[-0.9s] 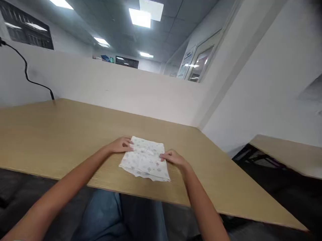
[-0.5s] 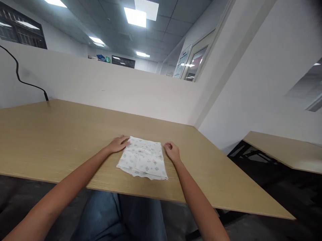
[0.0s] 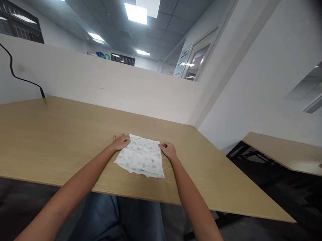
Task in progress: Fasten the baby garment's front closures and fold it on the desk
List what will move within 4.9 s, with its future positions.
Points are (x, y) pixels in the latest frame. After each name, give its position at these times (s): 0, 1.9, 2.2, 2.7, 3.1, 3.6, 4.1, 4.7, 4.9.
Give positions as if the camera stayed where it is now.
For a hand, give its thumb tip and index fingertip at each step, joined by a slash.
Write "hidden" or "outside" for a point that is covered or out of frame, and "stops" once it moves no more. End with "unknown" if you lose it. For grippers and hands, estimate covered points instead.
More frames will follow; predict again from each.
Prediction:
white patterned baby garment: (142, 155) (140, 163) (140, 161) (144, 145) stops
left hand: (131, 141)/(131, 139) (134, 153)/(130, 151) (130, 150)/(132, 149) (132, 148)/(133, 147) (137, 149)/(130, 150) (135, 149)/(130, 150) stops

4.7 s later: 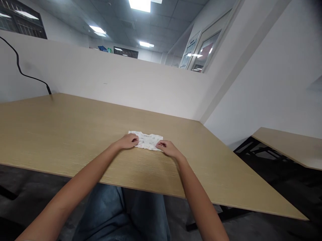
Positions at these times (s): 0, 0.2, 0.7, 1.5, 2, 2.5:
left hand: (138, 142)/(136, 144) (138, 142)/(135, 144) (138, 142)/(135, 144) (138, 142)/(135, 144) (141, 142)/(143, 136) (144, 147)/(144, 141)
right hand: (157, 146)/(157, 148) (157, 146)/(157, 148) (157, 146)/(157, 148) (157, 146)/(157, 148) (157, 145)/(158, 148) (150, 148)/(148, 139)

